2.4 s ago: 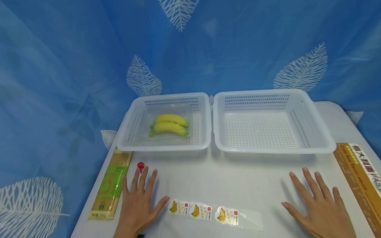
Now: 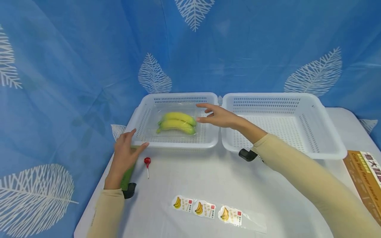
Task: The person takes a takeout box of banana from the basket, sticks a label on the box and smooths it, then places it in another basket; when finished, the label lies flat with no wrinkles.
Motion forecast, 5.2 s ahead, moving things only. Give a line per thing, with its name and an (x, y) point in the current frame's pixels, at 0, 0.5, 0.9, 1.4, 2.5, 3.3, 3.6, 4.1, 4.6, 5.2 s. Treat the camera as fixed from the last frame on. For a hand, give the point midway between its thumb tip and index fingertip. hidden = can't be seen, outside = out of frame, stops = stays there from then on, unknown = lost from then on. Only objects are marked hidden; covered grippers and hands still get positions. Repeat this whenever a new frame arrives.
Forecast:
clear plastic takeout box of bananas: (177, 122) (177, 122) (177, 122) (176, 121) (177, 115) (183, 118) (186, 121) (193, 126) (197, 130) (205, 139)
right hand: (198, 112) (190, 110) (188, 110) (189, 113) (193, 103) (204, 105) (208, 109) (218, 113) (222, 117) (231, 126)

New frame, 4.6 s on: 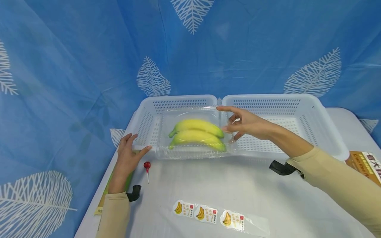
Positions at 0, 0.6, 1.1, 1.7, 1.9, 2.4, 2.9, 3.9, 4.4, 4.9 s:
clear plastic takeout box of bananas: (197, 133) (205, 142) (211, 150) (217, 164) (219, 170) (220, 189) (229, 194) (236, 187) stops
left hand: (142, 142) (143, 142) (143, 142) (142, 142) (143, 143) (143, 143) (143, 143) (144, 144) (145, 144) (162, 156)
right hand: (222, 120) (231, 129) (239, 136) (247, 148) (251, 153) (251, 172) (259, 180) (263, 177) stops

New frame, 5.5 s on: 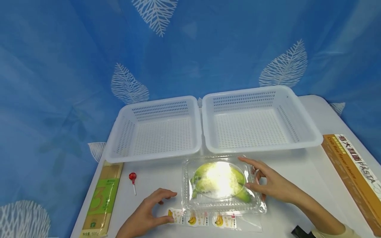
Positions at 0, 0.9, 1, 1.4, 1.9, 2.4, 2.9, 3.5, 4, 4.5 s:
backing strip of banana labels: (213, 219) (213, 219) (213, 219) (213, 220) (212, 222) (209, 221) (209, 224) (217, 224) (217, 211) (218, 204)
left hand: (176, 207) (180, 219) (181, 219) (180, 214) (178, 210) (172, 214) (176, 220) (181, 215) (185, 195) (193, 173)
right hand: (244, 173) (245, 174) (245, 174) (245, 174) (246, 173) (251, 177) (251, 176) (252, 178) (252, 179) (241, 185)

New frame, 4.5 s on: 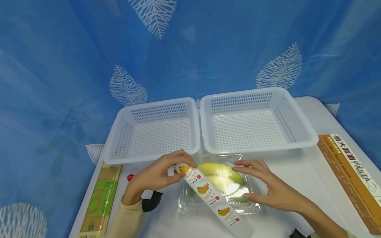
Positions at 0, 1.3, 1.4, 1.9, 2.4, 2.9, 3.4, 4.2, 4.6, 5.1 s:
backing strip of banana labels: (217, 204) (220, 189) (223, 183) (226, 161) (225, 159) (225, 163) (226, 160) (228, 166) stops
banana label sticker: (228, 216) (228, 201) (229, 195) (229, 172) (227, 167) (227, 173) (226, 170) stops
left hand: (191, 173) (195, 148) (196, 149) (206, 163) (213, 170) (213, 165) (216, 171) (220, 171) stops
right hand: (240, 184) (219, 185) (222, 179) (228, 157) (228, 152) (226, 155) (227, 153) (227, 157) (227, 158) (225, 162)

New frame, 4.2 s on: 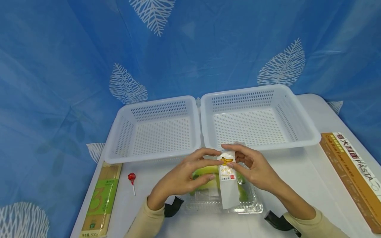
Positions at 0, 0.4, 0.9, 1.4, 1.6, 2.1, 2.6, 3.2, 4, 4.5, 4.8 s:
backing strip of banana labels: (228, 165) (228, 165) (228, 167) (226, 174) (227, 172) (232, 167) (240, 161) (240, 163) stops
banana label sticker: (227, 167) (227, 166) (226, 166) (225, 163) (222, 159) (218, 156) (215, 171) (216, 178) stops
left hand: (220, 171) (220, 171) (220, 170) (215, 168) (213, 166) (208, 163) (206, 173) (209, 181) (211, 180) (212, 185) (213, 187)
right hand: (227, 157) (227, 158) (226, 161) (227, 162) (230, 160) (234, 160) (247, 156) (246, 158) stops

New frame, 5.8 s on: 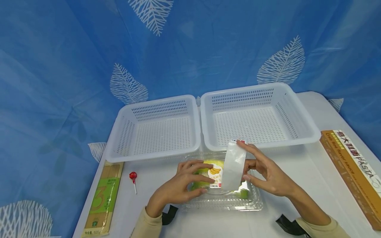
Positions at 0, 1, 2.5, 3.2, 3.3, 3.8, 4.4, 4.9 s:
backing strip of banana labels: (234, 166) (246, 176) (224, 191) (211, 195) (211, 199) (212, 213) (207, 224) (206, 219)
left hand: (213, 188) (206, 181) (191, 195) (179, 205) (179, 207) (179, 216) (177, 227) (180, 225)
right hand: (244, 160) (239, 167) (248, 187) (252, 179) (252, 175) (252, 169) unknown

